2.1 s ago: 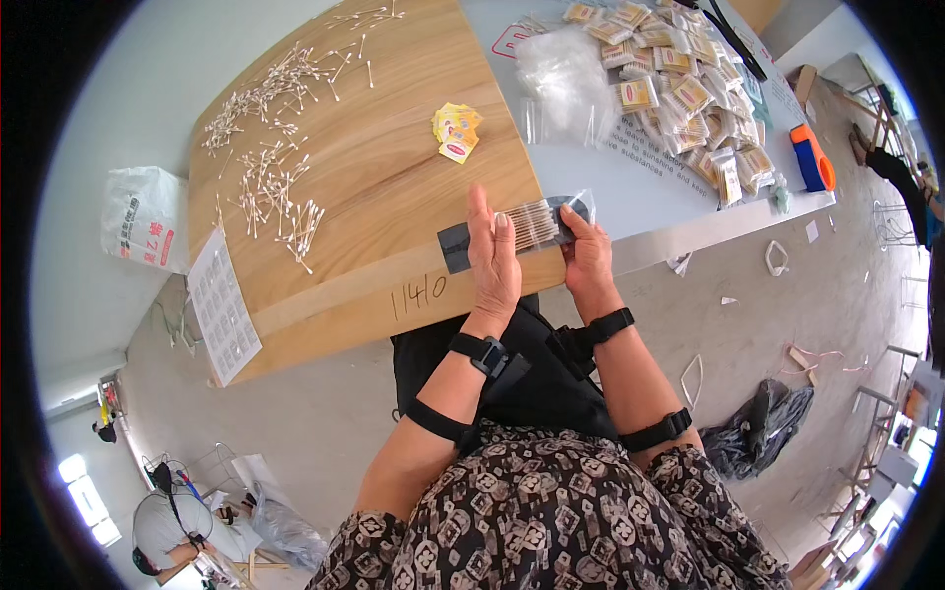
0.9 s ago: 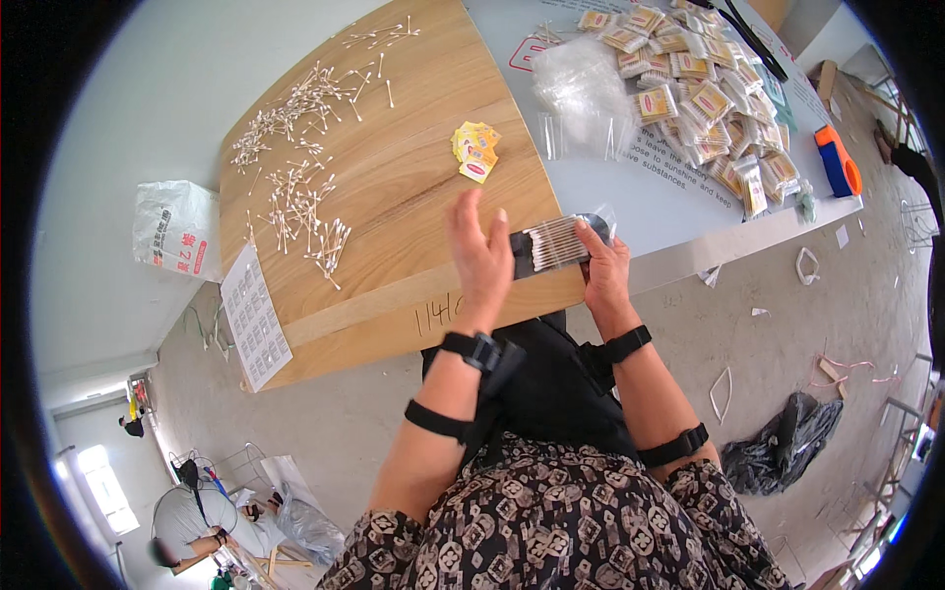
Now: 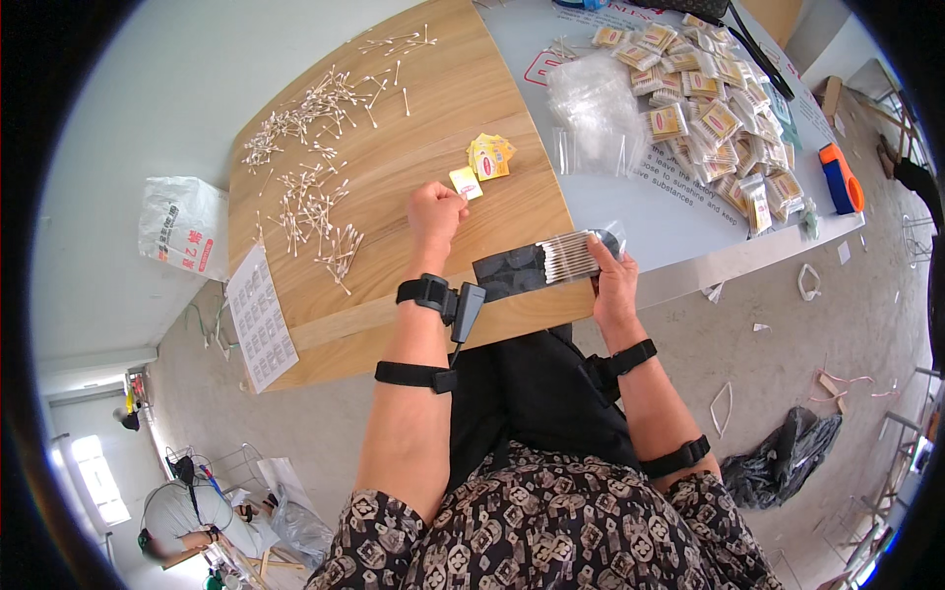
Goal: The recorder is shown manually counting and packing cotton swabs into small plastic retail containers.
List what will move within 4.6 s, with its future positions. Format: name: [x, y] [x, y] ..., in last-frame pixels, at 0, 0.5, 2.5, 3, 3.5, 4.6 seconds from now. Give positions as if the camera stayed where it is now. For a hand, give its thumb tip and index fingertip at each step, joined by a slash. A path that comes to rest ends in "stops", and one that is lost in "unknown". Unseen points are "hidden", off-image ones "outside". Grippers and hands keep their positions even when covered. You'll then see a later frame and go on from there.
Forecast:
yellow label card: [465, 183] [469, 190] [506, 238] [541, 265] [552, 265] [568, 255]
left hand: [459, 195]/[455, 199] [452, 194]/[443, 186] [481, 225]/[479, 226] [525, 256]/[524, 256] [533, 250]/[533, 250] [548, 237]/[550, 222]
right hand: [592, 238]/[590, 239] [591, 238]/[590, 240] [612, 234]/[608, 241] [592, 234]/[593, 236] stops

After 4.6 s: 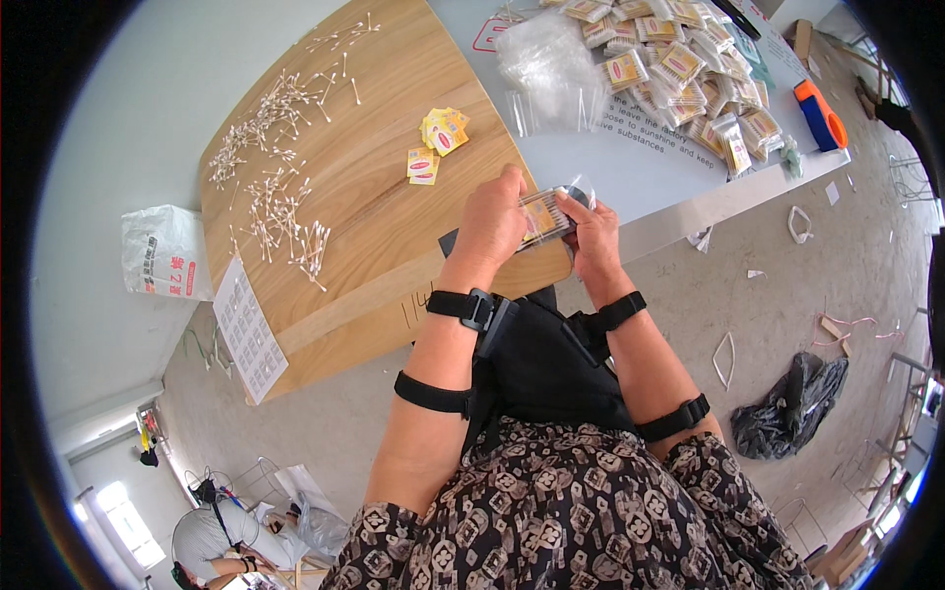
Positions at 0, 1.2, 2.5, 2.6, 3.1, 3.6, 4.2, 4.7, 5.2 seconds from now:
bunch of cotton swabs: [312, 249] [312, 249] [312, 249] [312, 249] [312, 249] [309, 244] [325, 270] [327, 262] [327, 262]
left hand: [514, 204]/[514, 188] [555, 247]/[513, 198] [547, 259]/[496, 211] [545, 260]/[493, 212] [552, 264]/[508, 214] [360, 245]/[319, 238] [392, 280]/[349, 256] [390, 268]/[344, 237] [370, 262]/[351, 236]
right hand: [560, 191]/[560, 198] [558, 188]/[564, 198] [551, 190]/[553, 200] [554, 189]/[555, 200] [556, 186]/[556, 197] [629, 188]/[631, 185] [403, 258]/[385, 235] [403, 248]/[390, 234] [401, 236]/[399, 228]

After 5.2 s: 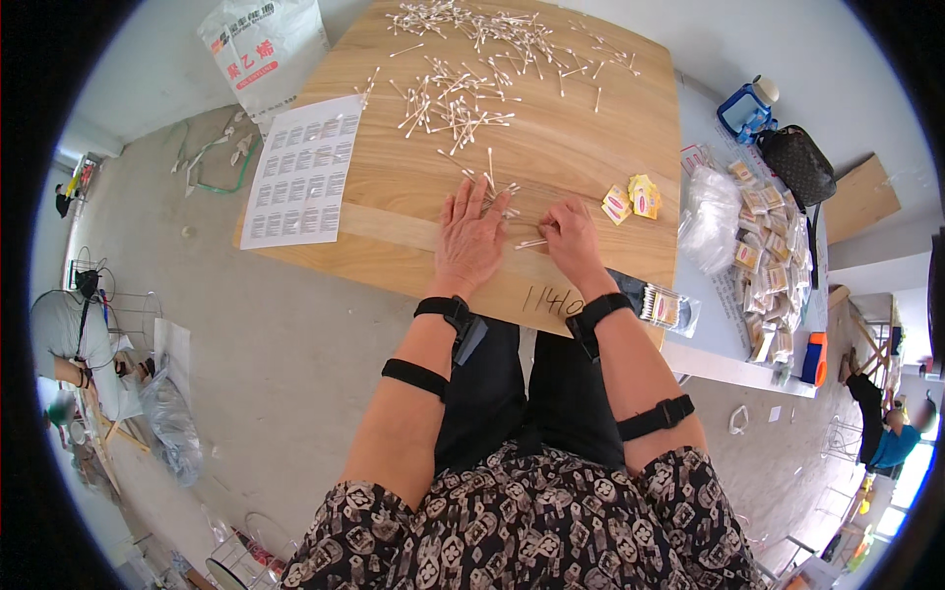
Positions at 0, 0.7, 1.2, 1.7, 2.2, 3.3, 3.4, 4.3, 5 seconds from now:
bunch of cotton swabs: [498, 196] [493, 197] [492, 199] [507, 201] [504, 202] [516, 219] [523, 224] [526, 239] [525, 236]
left hand: [500, 225]/[506, 191] [459, 229]/[467, 202] [475, 216]/[474, 214] [499, 220]/[494, 220] [499, 217]/[483, 197] [498, 223]/[495, 216] [501, 225]/[498, 221] [492, 204]/[485, 192] [479, 207]/[478, 209]
right hand: [541, 229]/[546, 223] [544, 279]/[551, 273] stops

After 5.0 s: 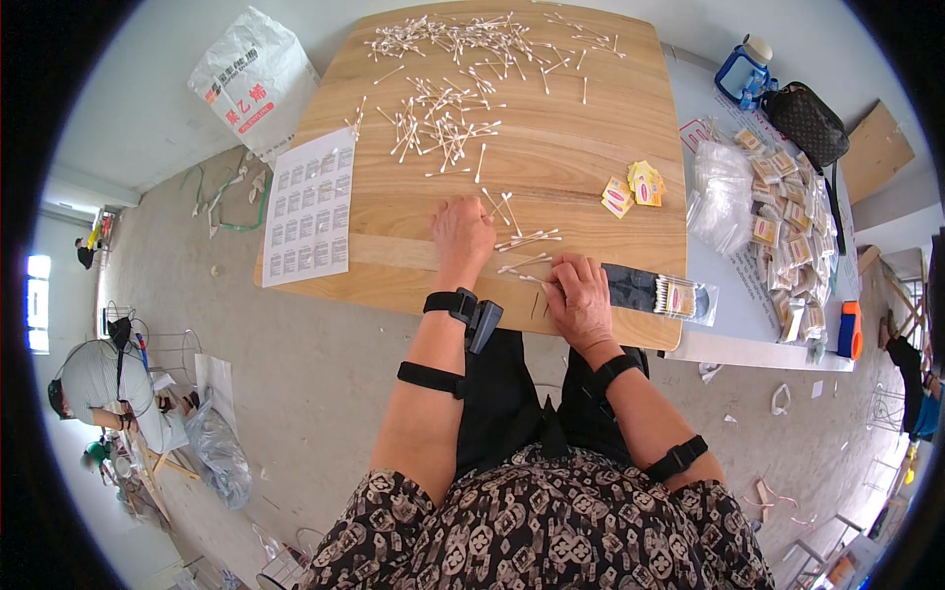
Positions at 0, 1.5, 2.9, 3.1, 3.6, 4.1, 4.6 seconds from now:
bunch of cotton swabs: [523, 245] [531, 253] [555, 268] [551, 254] [556, 254] [556, 268] [577, 275]
left hand: [483, 219]/[481, 221] [508, 203]/[505, 205] [556, 279]/[540, 245] [558, 261]/[536, 215] [575, 259]/[545, 208] [525, 240]/[501, 211] [587, 303]/[573, 249]
right hand: [550, 288]/[556, 279] [550, 289]/[555, 276] [567, 285]/[575, 264] [576, 277]/[585, 254] [596, 259]/[596, 246] [603, 254]/[598, 238] [623, 254]/[610, 238]

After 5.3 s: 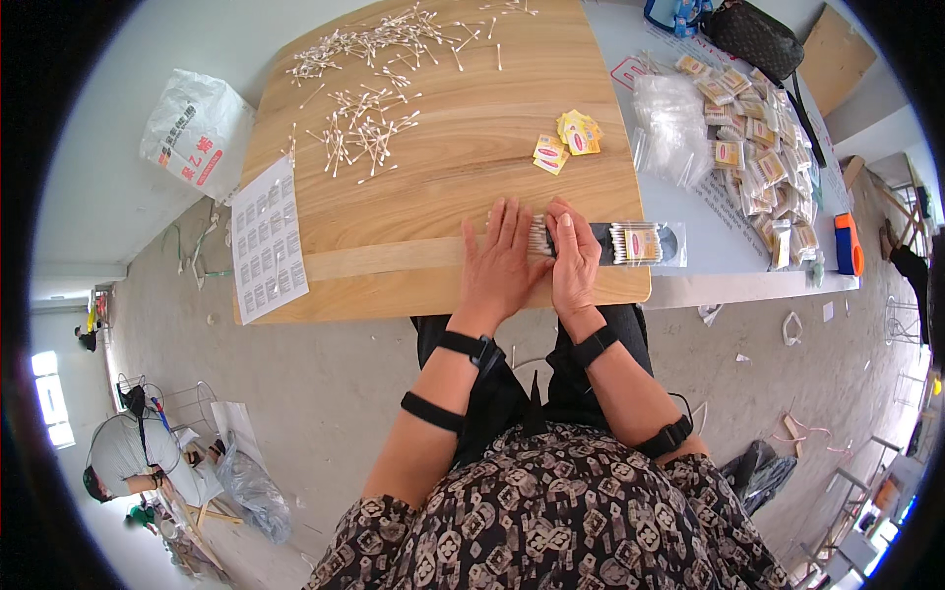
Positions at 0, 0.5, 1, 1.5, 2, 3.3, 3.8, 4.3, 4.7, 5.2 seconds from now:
left hand: [545, 260]/[524, 209] [511, 228]/[509, 205] [504, 201]/[505, 199] [504, 215]/[509, 213] [507, 221]/[530, 208] [522, 262]/[530, 213] [549, 266]/[533, 214] [549, 265]/[534, 214] [560, 268]/[547, 215] [570, 251]/[549, 193]
right hand: [566, 215]/[555, 202] [567, 215]/[556, 203] [565, 216]/[553, 205] [563, 216]/[555, 205] [564, 216]/[555, 206] [570, 221]/[566, 207] [558, 219]/[556, 213] [560, 222]/[558, 217] [559, 211]/[554, 206] [589, 224]/[587, 213]

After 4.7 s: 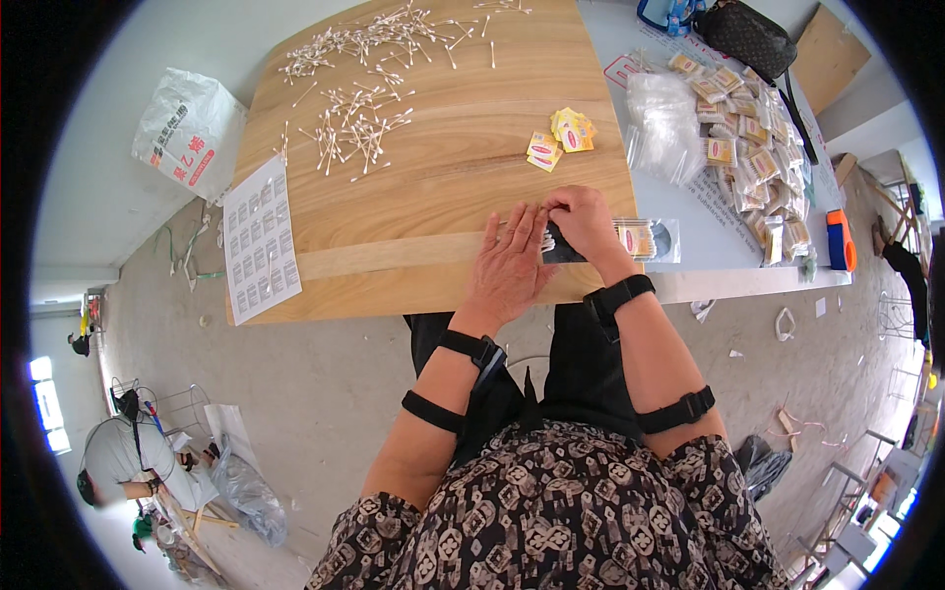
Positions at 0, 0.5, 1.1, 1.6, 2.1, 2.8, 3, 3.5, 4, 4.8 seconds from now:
left hand: [556, 265]/[542, 212] [565, 248]/[545, 191] [502, 216]/[475, 192] [550, 255]/[531, 192] [559, 276]/[533, 205] [528, 238]/[542, 225] [534, 237]/[538, 233] [531, 219]/[529, 214] [537, 237]/[535, 220] [541, 212]/[530, 173]
right hand: [554, 208]/[549, 203] [584, 221]/[582, 210] [596, 206]/[585, 189] [568, 239]/[569, 227] [575, 250]/[573, 240] [577, 250]/[574, 236] [579, 250]/[574, 237] [582, 258]/[577, 244] [580, 254]/[576, 240] [568, 256]/[563, 245]

